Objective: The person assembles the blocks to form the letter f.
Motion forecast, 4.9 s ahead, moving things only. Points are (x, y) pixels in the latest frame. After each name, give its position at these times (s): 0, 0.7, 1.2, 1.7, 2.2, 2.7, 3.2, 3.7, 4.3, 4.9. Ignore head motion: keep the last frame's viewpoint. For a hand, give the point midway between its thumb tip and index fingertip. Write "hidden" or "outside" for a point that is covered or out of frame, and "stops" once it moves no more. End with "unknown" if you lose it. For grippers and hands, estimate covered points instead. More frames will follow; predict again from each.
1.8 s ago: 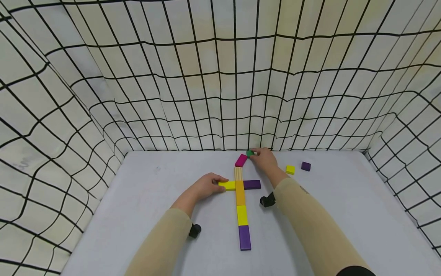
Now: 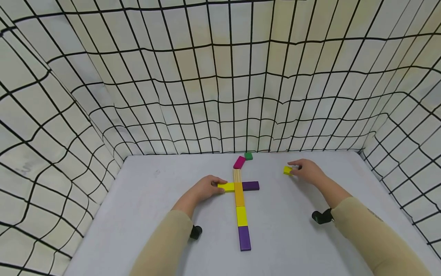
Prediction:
small yellow block: (287, 170) (285, 168) (277, 164) (267, 161) (260, 158) stops
right hand: (280, 168) (278, 168) (271, 164) (260, 161) (253, 159) (251, 157) (251, 157) (253, 155) (272, 155) (292, 160)

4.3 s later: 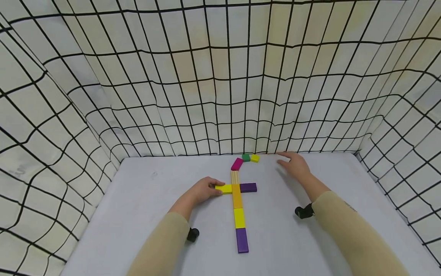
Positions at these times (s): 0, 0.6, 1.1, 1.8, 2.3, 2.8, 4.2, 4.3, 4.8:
small dark purple block: (300, 168) (300, 168) (299, 168) (298, 167) (279, 165) (267, 164) (262, 163) stops
right hand: (269, 157) (290, 161) (291, 167) (289, 167) (272, 165) (257, 164) stops

